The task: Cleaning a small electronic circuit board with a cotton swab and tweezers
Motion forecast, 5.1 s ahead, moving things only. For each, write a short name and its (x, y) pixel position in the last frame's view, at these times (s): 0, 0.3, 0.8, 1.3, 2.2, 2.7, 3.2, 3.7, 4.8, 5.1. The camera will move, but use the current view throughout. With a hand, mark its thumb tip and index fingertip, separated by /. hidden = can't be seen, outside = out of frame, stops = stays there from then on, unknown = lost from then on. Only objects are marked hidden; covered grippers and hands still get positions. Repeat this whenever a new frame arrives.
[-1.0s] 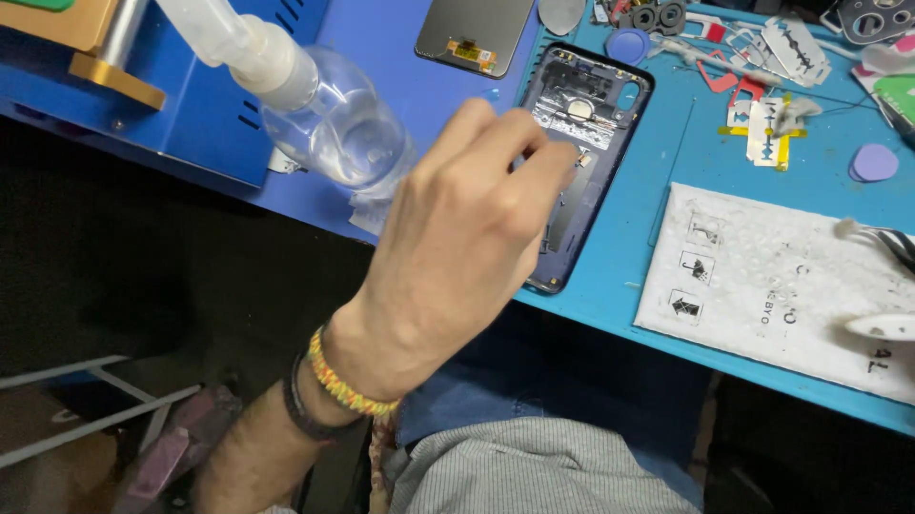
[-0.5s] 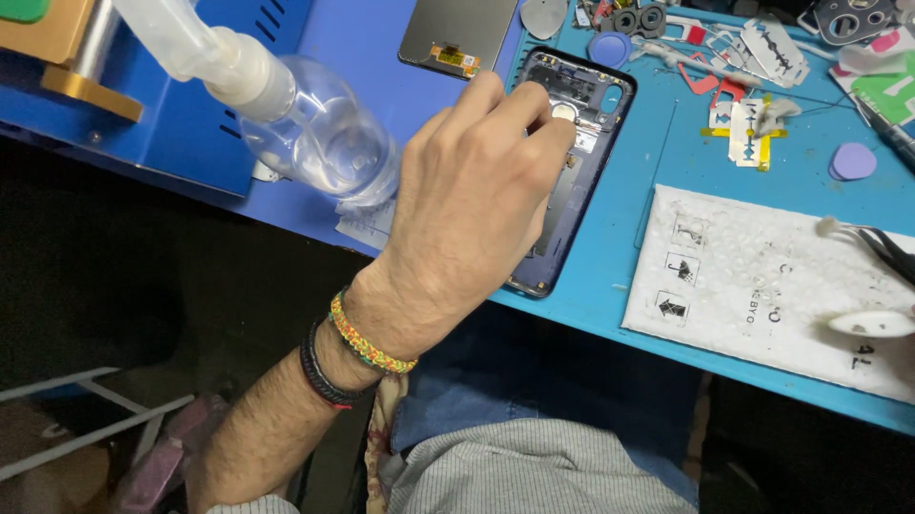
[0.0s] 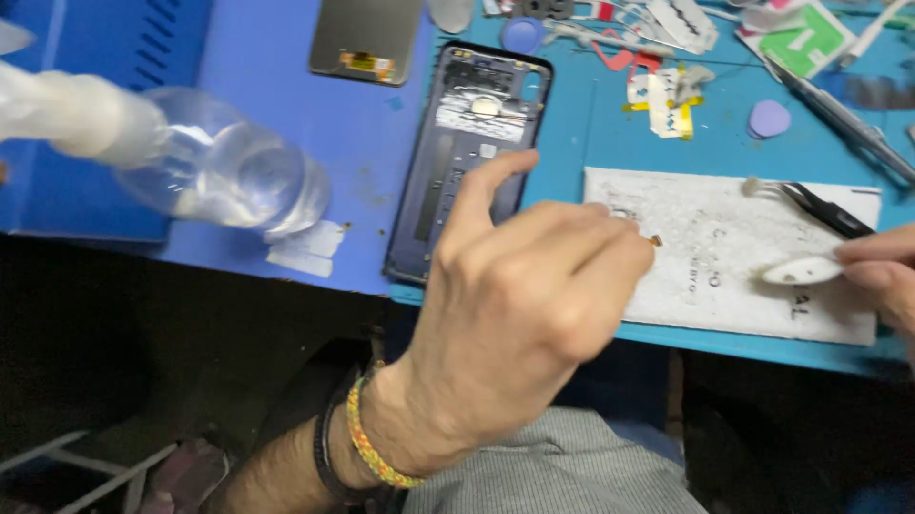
white cleaning toothbrush: (803, 270) (812, 276) (717, 353) (241, 340) outside (189, 344) (569, 408) outside outside outside
clear spray bottle: (207, 160) (207, 160) (207, 160) (207, 160) (223, 333) (130, 117) (184, 171) stops
tiny circuit component with orange flex: (655, 241) (688, 267) (684, 266) (684, 266) (684, 266) (684, 266) (684, 266) (684, 266) (683, 265) (735, 257)
left hand: (606, 224)/(617, 276) (674, 237)/(663, 286) (692, 399)/(697, 327) (222, 372)/(322, 352) outside/(83, 466) (218, 364)/(251, 346) unknown
right hand: (859, 262)/(840, 259) (878, 269)/(859, 261) (739, 461)/(762, 402) (157, 292)/(122, 29) outside (51, 227)/outside (589, 441)/(523, 366) outside (904, 223)/(871, 274) outside/(895, 221)

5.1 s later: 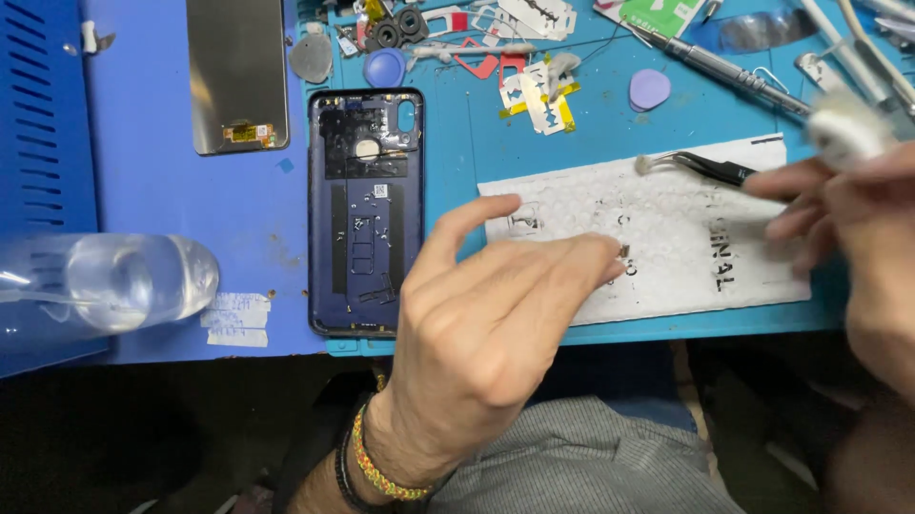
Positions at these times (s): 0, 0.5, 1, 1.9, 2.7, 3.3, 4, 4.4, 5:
white cleaning toothbrush: (849, 131) (703, 205) (711, 214) (677, 307) (647, 311) (674, 266) (787, 85) (738, 146) (777, 73)
tiny circuit component with orange flex: (623, 253) (679, 257) (679, 267) (658, 263) hidden hidden (642, 274) (641, 272) (635, 269)
left hand: (593, 260)/(611, 259) (659, 274)/(674, 244) (677, 278)/(688, 249) (646, 283)/(655, 253) (639, 273)/(654, 260) (627, 268)/(638, 253) (620, 273)/(630, 258) (620, 269)/(628, 255) (612, 275)/(621, 259)
right hand: (837, 175)/(816, 158) (677, 274)/(696, 232) (680, 272)/(701, 245) (736, 280)/(712, 286) (698, 265)/(682, 274) (715, 230)/(697, 233) (833, 68)/(805, 109) (798, 100)/(770, 119) (804, 115)/(791, 119)

